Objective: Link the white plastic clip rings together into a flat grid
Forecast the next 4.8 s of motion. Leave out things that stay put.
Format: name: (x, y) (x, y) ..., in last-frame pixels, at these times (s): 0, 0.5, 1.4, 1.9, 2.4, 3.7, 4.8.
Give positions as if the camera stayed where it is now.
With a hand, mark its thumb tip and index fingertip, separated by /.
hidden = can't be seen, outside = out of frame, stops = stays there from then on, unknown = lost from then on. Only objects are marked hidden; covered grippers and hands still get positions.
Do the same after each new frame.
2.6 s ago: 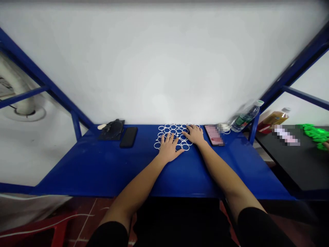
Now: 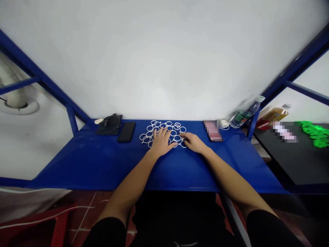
white plastic clip ring: (184, 144) (183, 144) (180, 146) (180, 146) (181, 146) (180, 145) (193, 128)
left hand: (176, 142)/(172, 130) (184, 148)/(183, 139) (178, 141)/(176, 144) (179, 141)/(176, 145) (181, 143)/(178, 147) (180, 142)/(179, 144) (183, 135)/(180, 126)
right hand: (185, 141)/(178, 135) (187, 135)/(181, 127) (181, 141)/(179, 144) (182, 142)/(179, 144) (185, 144)/(180, 145) (181, 144)/(181, 143) (189, 136)/(186, 132)

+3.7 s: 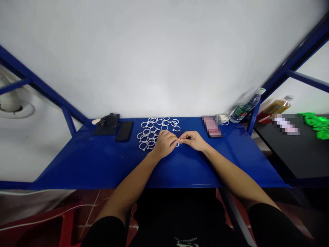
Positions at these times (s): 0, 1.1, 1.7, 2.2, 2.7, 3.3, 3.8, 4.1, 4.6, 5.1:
white plastic clip ring: (178, 143) (192, 125) (192, 123) (192, 123) (192, 123) (192, 123) (191, 123) (190, 125) (188, 130) (190, 127)
white plastic clip ring: hidden (175, 122) (174, 130) (178, 128) (181, 128) (183, 132) (182, 131) (179, 129) (186, 139) (186, 138)
left hand: (178, 140)/(177, 142) (181, 132)/(178, 123) (173, 133)/(175, 129) (180, 133)/(181, 130) (180, 134)/(183, 132) (178, 135)/(182, 135) (179, 136)/(182, 137) (181, 134)/(180, 135) (184, 140)/(187, 133) (172, 133)/(172, 129)
right hand: (179, 141)/(179, 140) (188, 134)/(184, 129) (183, 137)/(179, 129) (184, 134)/(183, 129) (184, 135)/(180, 133) (183, 138)/(180, 138) (194, 128)/(190, 122) (188, 133)/(184, 132) (190, 129)/(186, 129) (194, 129)/(190, 132)

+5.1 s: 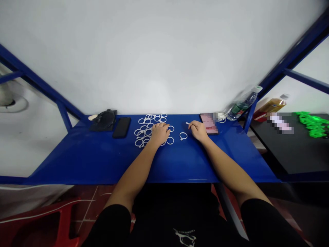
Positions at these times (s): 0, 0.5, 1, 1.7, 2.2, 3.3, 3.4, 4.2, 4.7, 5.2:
white plastic clip ring: (188, 124) (181, 128) (180, 121) stops
white plastic clip ring: (184, 135) (184, 136) (186, 125) (186, 125) (186, 125) hidden hidden hidden hidden hidden
white plastic clip ring: (171, 128) (173, 128) (171, 121) (166, 124) (168, 124) (168, 125) (169, 126) (181, 129) stops
white plastic clip ring: (170, 141) (170, 141) (170, 141) (170, 141) (170, 141) (169, 143) (172, 143) (190, 126) stops
left hand: (169, 130)/(170, 126) (168, 129)/(169, 129) (168, 125)/(171, 122) (168, 124)/(169, 124) (170, 125)/(171, 123) (165, 127)/(170, 126) (166, 127)/(172, 127) (164, 135)/(163, 132) (166, 137)/(165, 135) (165, 129)/(167, 127)
right hand: (192, 126)/(188, 129) (179, 140)/(177, 132) (178, 138)/(170, 135) (180, 136)/(176, 137) (182, 134)/(174, 131) (169, 146)/(165, 141) (170, 144)/(166, 141) (188, 125)/(188, 123) (191, 121)/(190, 119) (191, 123)/(190, 122)

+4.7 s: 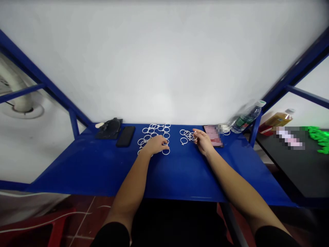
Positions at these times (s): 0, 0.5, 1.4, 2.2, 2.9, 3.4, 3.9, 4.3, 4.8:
white plastic clip ring: (166, 151) (169, 149) (169, 149) (175, 153) hidden hidden hidden hidden hidden
white plastic clip ring: hidden (168, 138) (167, 136) (177, 140) stops
left hand: (169, 147)/(167, 145) (168, 140)/(171, 137) (164, 135)/(168, 134) (174, 138)/(179, 136) (172, 140)/(168, 142) (168, 135)/(170, 134) (164, 130)/(167, 128) (165, 131)/(168, 128) (165, 135)/(169, 132)
right hand: (194, 132)/(194, 130) (195, 135)/(193, 134) (186, 142)/(183, 140) (176, 156)/(173, 152) (181, 151)/(176, 151) (182, 150)/(178, 152) (185, 148)/(181, 152) (184, 148)/(177, 146) (184, 148)/(177, 147)

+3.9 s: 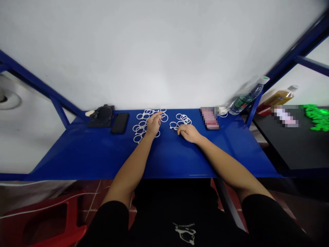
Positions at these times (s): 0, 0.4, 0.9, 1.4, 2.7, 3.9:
white plastic clip ring: (164, 118) (165, 117) (166, 122) (172, 122) (169, 127) (167, 127)
left hand: (160, 115)/(162, 113) (161, 116)/(164, 112) (161, 120)/(165, 117) (173, 125)/(174, 120) (175, 120)/(176, 122) (175, 120)/(174, 124)
right hand: (182, 132)/(178, 136) (180, 132)/(174, 131) (181, 133)/(174, 132) (179, 133)/(174, 132) (178, 129)/(175, 127) (188, 117)/(189, 117)

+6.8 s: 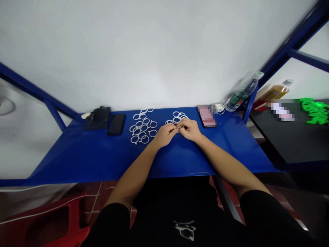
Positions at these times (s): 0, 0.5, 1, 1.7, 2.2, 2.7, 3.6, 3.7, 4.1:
white plastic clip ring: (153, 124) (153, 124) (164, 128) (169, 124) (172, 126) (173, 124) hidden hidden hidden
white plastic clip ring: (153, 133) (153, 133) (162, 132) (169, 139) stops
white plastic clip ring: hidden hidden hidden hidden hidden (164, 131) (162, 122) (162, 121) (162, 124)
left hand: (179, 129)/(178, 134) (151, 126)/(151, 119) (162, 127)/(165, 127) (173, 127)/(171, 126) (175, 127)/(174, 132) (164, 125)/(163, 122) (163, 119)/(160, 118) (161, 117)/(160, 116) (161, 116)/(161, 118)
right hand: (181, 128)/(176, 129) (180, 126)/(173, 120) (177, 128)/(171, 123) (174, 129)/(174, 128) (177, 129)/(170, 124) (181, 125)/(174, 123) (184, 124)/(178, 126) (184, 123)/(176, 119) (178, 130)/(170, 128)

